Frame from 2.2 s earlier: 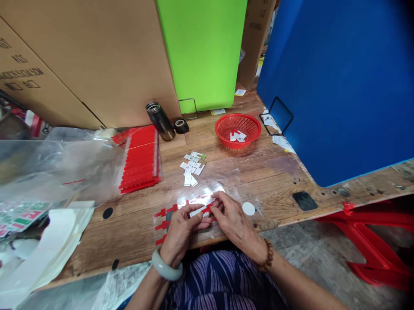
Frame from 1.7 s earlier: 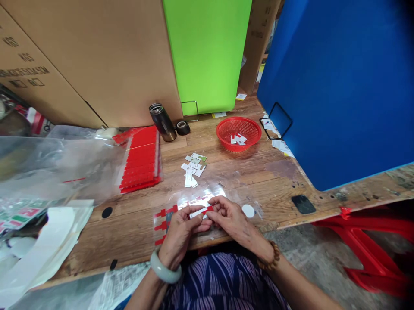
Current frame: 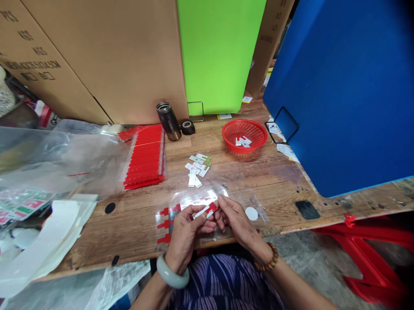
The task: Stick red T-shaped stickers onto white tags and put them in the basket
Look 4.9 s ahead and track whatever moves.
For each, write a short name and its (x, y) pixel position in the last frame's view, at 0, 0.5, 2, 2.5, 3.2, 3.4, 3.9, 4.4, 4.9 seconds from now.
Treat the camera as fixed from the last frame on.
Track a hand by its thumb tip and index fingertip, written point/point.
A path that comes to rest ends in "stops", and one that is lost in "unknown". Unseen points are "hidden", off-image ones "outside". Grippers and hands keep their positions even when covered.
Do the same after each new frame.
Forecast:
white tag: hidden hidden hidden (205, 193) (194, 199) (194, 199) (194, 199) (195, 199) (197, 206)
red T-shaped sticker: hidden hidden hidden hidden hidden hidden (209, 197) (207, 201) (212, 206)
left hand: (211, 213)/(206, 208) (211, 216)/(207, 212) (203, 209)/(200, 204) (204, 207)/(199, 200) (197, 201)/(194, 197) (197, 201)/(193, 197) (198, 201)/(194, 197) (197, 201)/(195, 196) (199, 210)/(198, 202)
right hand: (218, 197)/(216, 213) (212, 198)/(215, 215) (210, 168)/(206, 168) (214, 190)/(216, 191) (218, 195)/(214, 197) (218, 194)/(214, 197) (218, 196)/(213, 200) (216, 202)/(215, 206) (216, 201)/(218, 202)

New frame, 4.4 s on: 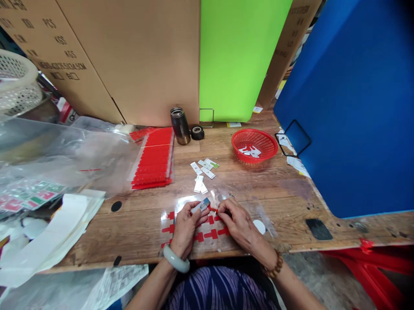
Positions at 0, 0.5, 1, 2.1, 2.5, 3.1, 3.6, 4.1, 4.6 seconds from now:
white tag: (201, 206) (203, 213) (208, 217) (207, 217) (206, 219) (206, 220) (206, 221) stops
red T-shaped sticker: (214, 209) (219, 215) (215, 218) (215, 218) (214, 219) (215, 220) (215, 221) stops
left hand: (203, 208)/(201, 203) (206, 217)/(205, 209) (211, 222)/(210, 212) (213, 220)/(211, 212) (216, 220)/(210, 214) (215, 223)/(209, 215) (211, 226)/(210, 216) (212, 224)/(208, 217) (212, 226)/(206, 218)
right hand: (223, 211)/(222, 216) (224, 210)/(226, 212) (223, 216)/(223, 219) (223, 217)/(221, 219) (222, 219)/(220, 222) (224, 220)/(221, 222) (223, 219)/(221, 221) (220, 219)/(218, 221) (219, 220)/(217, 223)

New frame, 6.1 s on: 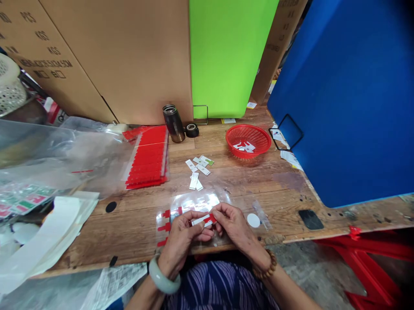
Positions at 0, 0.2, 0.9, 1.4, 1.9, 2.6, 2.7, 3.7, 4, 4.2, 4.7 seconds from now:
white tag: (201, 220) (201, 219) (202, 221) (203, 221) (201, 219) (212, 207) (220, 187) hidden hidden hidden hidden
red T-shaped sticker: (210, 219) (211, 217) (211, 220) (212, 220) (211, 219) (221, 205) (228, 188) hidden hidden hidden hidden
white tag: hidden hidden hidden hidden hidden hidden hidden hidden hidden (218, 184) (214, 203)
pile of white tags: (199, 171) (199, 171) (199, 171) (199, 171) (199, 171) (199, 171) (199, 171) (203, 179) (208, 179) (208, 175) (208, 175)
left hand: (211, 222)/(207, 216) (210, 221)/(206, 215) (212, 223)/(209, 216) (209, 225)/(209, 218) (208, 220)/(206, 215) (203, 209)/(203, 205) (202, 208)/(200, 204) (202, 209)/(200, 208) (202, 209)/(201, 208) (203, 210)/(202, 209) (201, 206)/(202, 207)
right hand: (211, 211)/(213, 218) (214, 207)/(213, 218) (212, 209)/(215, 219) (215, 224)/(211, 220) (215, 227)/(210, 212) (223, 197)/(226, 202) (231, 184)/(234, 188) (206, 181)/(197, 179) (217, 174)/(210, 172) (223, 186)/(214, 186) (224, 192)/(223, 197)

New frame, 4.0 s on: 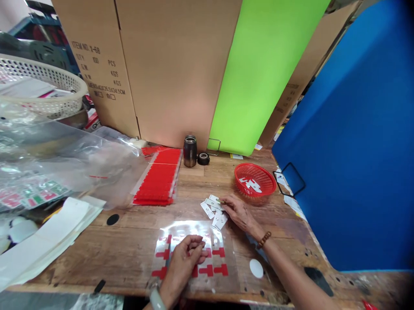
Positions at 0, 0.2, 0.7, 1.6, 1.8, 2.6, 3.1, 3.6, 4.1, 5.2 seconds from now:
white tag: hidden (223, 217) (219, 237) (204, 240) (206, 241) (211, 253) (204, 238) (203, 237) (203, 236) (210, 256)
left hand: (207, 242)/(204, 241) (207, 243)/(204, 241) (206, 238)/(205, 240) (206, 240)/(203, 239) (207, 243)/(205, 239) (211, 254)/(212, 251) (209, 240)/(205, 236) (207, 241)/(204, 235) (206, 240)/(203, 234) (218, 265)/(213, 251)
right hand: (223, 207)/(217, 203) (228, 221)/(218, 219) (230, 228)/(228, 233) (226, 250)/(224, 253) (227, 249)/(225, 252) (226, 256)/(222, 241) (226, 251)/(222, 254) (225, 251)/(220, 251) (224, 256)/(224, 263) (226, 257)/(228, 262)

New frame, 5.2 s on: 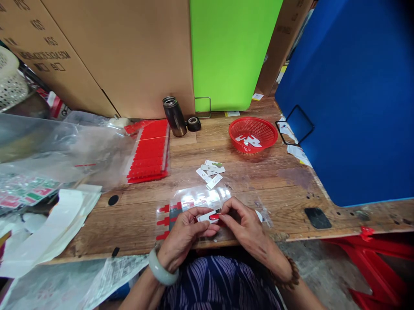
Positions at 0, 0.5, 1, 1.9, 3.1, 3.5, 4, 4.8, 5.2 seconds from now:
left hand: (214, 223)/(211, 211) (214, 222)/(211, 211) (215, 222)/(212, 211) (214, 217)/(209, 210) (214, 217)/(209, 210) (211, 217)/(207, 210) (211, 218)/(209, 209) (210, 210)/(207, 201) (209, 207)/(207, 201)
right hand: (223, 214)/(224, 218) (223, 215)/(222, 219) (222, 215)/(222, 219) (222, 216)/(220, 220) (222, 213)/(218, 213) (227, 201)/(222, 202) (214, 208)/(217, 214) (223, 179)/(215, 178) (223, 181)/(219, 180)

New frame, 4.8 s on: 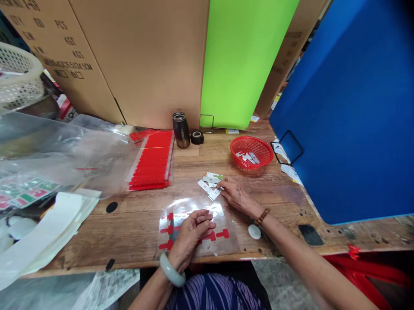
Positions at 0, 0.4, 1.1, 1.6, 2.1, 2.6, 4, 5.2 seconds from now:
white tag: (215, 194) (215, 192) (209, 216) (210, 217) (209, 217) (208, 216) (210, 224) (209, 224)
red T-shaped sticker: (223, 234) (223, 234) (223, 234) (223, 235) (223, 235) (228, 247) hidden (218, 223)
right hand: (224, 192)/(217, 190) (224, 193)/(221, 193) (231, 230)/(226, 231) (233, 233)/(227, 234) (233, 233)/(229, 239) (236, 241)/(237, 247) unknown

